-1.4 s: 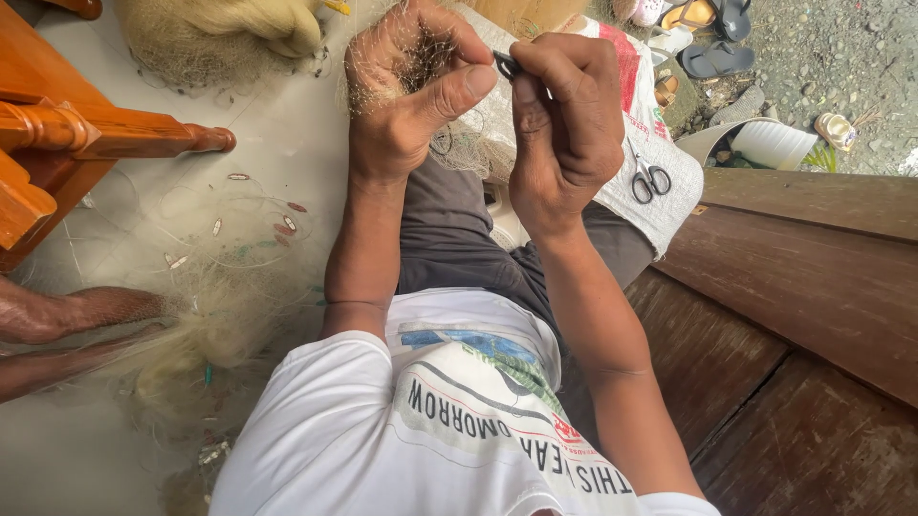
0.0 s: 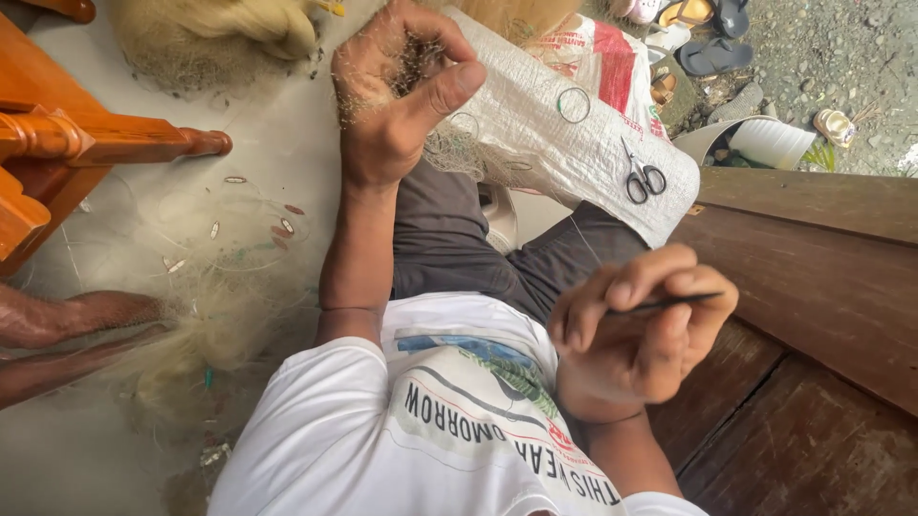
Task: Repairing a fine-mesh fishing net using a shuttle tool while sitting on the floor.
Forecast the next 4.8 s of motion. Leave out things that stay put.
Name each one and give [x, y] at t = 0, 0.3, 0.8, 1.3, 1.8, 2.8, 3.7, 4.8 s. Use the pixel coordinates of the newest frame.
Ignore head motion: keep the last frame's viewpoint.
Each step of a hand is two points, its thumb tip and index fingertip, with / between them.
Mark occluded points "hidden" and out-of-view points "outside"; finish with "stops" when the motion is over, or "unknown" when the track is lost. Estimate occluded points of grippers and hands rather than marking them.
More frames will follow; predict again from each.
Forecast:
black netting shuttle: [663, 302] [717, 377] [737, 381] [548, 329] [556, 290] [526, 110] [577, 296] hidden
fine-mesh fishing net: [406, 69] [397, 64] [393, 68] [373, 46] [372, 49] [355, 49] [378, 38] [359, 64]
left hand: [477, 74]/[461, 60] [465, 68]/[453, 48] [445, 72]/[446, 55] [430, 33]/[426, 10] [430, 45]/[427, 18] [388, 70]/[388, 35] [439, 54]/[421, 39] [424, 57]/[394, 47]
right hand: [685, 315]/[684, 286] [735, 395]/[730, 365] [753, 416]/[760, 380] [549, 339]/[539, 319] [554, 305]/[543, 280] [539, 119]/[518, 99] [579, 306]/[570, 289] [724, 272]/[721, 234]

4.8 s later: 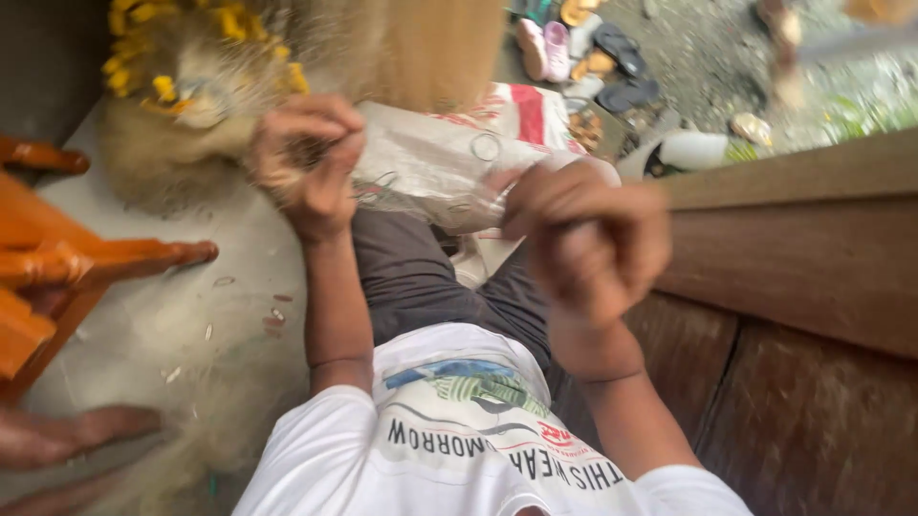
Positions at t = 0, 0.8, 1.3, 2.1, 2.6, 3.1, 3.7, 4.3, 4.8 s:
black netting shuttle: hidden [358, 133] [351, 168] [541, 362] [467, 230] [513, 247] [524, 246] [438, 127] [433, 131]
fine-mesh fishing net: [306, 151] [273, 165] [286, 167] [288, 178] [315, 183] [324, 185] [323, 183] [329, 181] [323, 161]
left hand: [356, 139]/[330, 135] [332, 161]/[304, 160] [361, 164]/[330, 159] [364, 190]/[344, 174] [389, 195]/[367, 180] [393, 200]/[378, 184] [385, 197]/[374, 181] [386, 193]/[380, 182] [373, 162]/[359, 146]
right hand: [572, 239]/[563, 213] [370, 133]/[347, 121] [359, 168]/[342, 167] [515, 367]/[521, 333] [436, 231]/[433, 211] [489, 247]/[485, 244] [502, 246]/[497, 239] [415, 133]/[407, 128] [406, 138]/[402, 137]

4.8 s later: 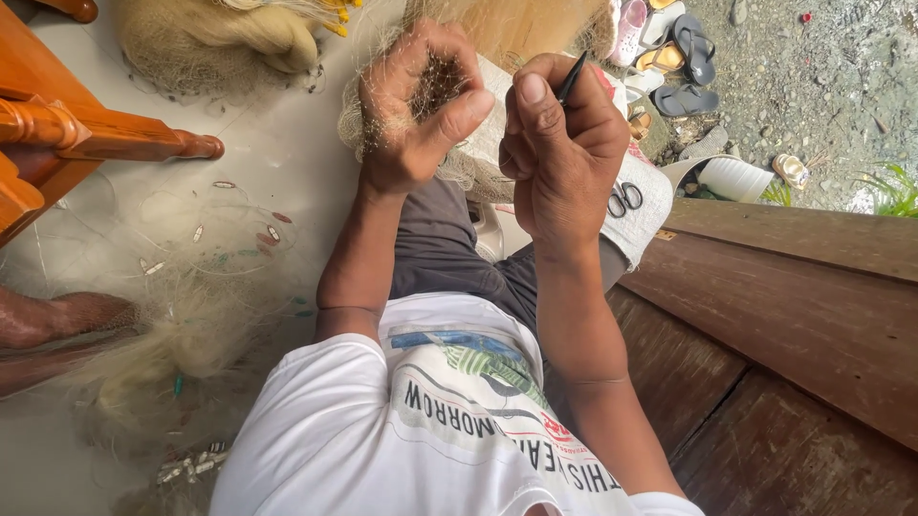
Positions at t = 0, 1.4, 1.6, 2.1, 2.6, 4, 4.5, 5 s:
black netting shuttle: [567, 86] [571, 152] [561, 199] [568, 208] [581, 222] [554, 65] [547, 45] [564, 56]
left hand: [479, 105]/[470, 81] [483, 110]/[491, 92] [488, 111]/[496, 92] [491, 114]/[494, 96] [490, 113]/[489, 98] [480, 112]/[479, 93] [475, 97]/[479, 77] [460, 97]/[468, 70]
right hand: [534, 87]/[524, 84] [545, 155]/[534, 152] [537, 201]/[528, 203] [545, 214]/[534, 208] [553, 228]/[546, 220] [528, 75]/[516, 73] [513, 55]/[504, 60] [540, 59]/[521, 60]

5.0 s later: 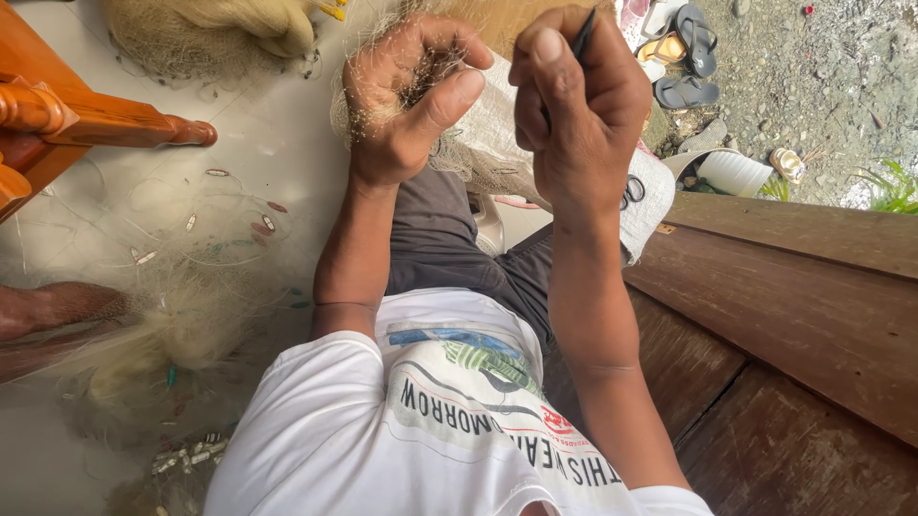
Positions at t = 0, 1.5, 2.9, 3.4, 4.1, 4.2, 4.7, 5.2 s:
black netting shuttle: [579, 43] [642, 216] [562, 223] [503, 40] [500, 17] [502, 12] [522, 50] [531, 48]
fine-mesh fishing net: [419, 77] [443, 98] [397, 47] [362, 23] [366, 36] [365, 35] [368, 36] [371, 44]
left hand: [469, 85]/[478, 57] [504, 103]/[509, 96] [436, 53]/[465, 15] [409, 18]/outside [417, 27]/[431, 19] [419, 27]/[425, 15] [422, 48]/[414, 33] [434, 54]/[411, 43]
right hand: [555, 46]/[534, 46] [615, 216]/[611, 212] [526, 220]/[516, 210] [491, 18]/outside outside outside [496, 41]/[492, 41] [507, 40]/[503, 38]

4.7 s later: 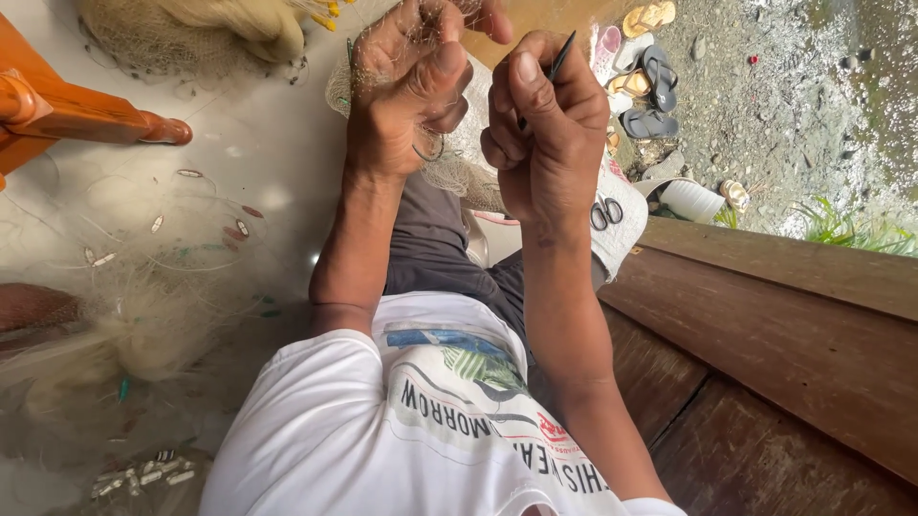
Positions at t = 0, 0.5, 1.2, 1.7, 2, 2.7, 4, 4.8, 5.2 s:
black netting shuttle: [551, 75] [557, 74] [594, 74] [592, 82] [585, 89] [582, 128] [556, 209] [666, 174] [702, 106]
fine-mesh fishing net: [409, 46] [410, 54] [426, 61] [432, 69] [430, 73] [419, 80] [428, 73] [422, 79] [422, 86]
left hand: [461, 63]/[451, 49] [471, 70]/[446, 57] [502, 77]/[458, 76] [506, 84]/[458, 77] [512, 90]/[462, 80] [498, 81]/[455, 81] [498, 81]/[455, 83] [489, 92]/[448, 76] [488, 102]/[454, 86]
right hand: [530, 64]/[522, 64] [537, 64]/[530, 62] [547, 72]/[576, 53] [535, 86]/[565, 59] [534, 90]/[564, 55] [535, 126]/[533, 96] [520, 183]/[518, 167] [633, 159]/[618, 152] [667, 86]/[652, 88]

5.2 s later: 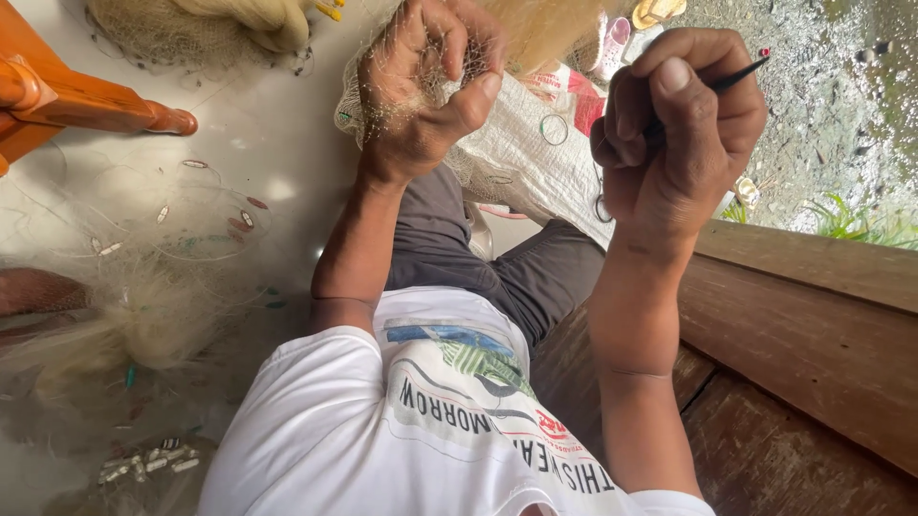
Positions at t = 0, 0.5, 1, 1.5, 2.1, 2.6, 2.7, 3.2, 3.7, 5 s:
black netting shuttle: [710, 90] [614, 101] [566, 51] [533, 81] [398, 296] [528, 111] [526, 101] [531, 93] [528, 93] [616, 175]
left hand: [488, 88]/[452, 72] [494, 95]/[454, 79] [496, 97]/[452, 79] [522, 111]/[466, 89] [500, 99]/[457, 78] [498, 100]/[458, 80] [501, 100]/[460, 81] [501, 106]/[462, 86] [504, 106]/[462, 85] [491, 95]/[452, 79]
right hand: [674, 70]/[657, 71] [617, 95]/[612, 85] [551, 71]/[535, 50] [532, 86]/[516, 66] [382, 333]/[381, 336] [533, 129]/[528, 103] [527, 122]/[527, 93] [523, 109]/[529, 86] [525, 108]/[527, 89] [571, 168]/[594, 137]

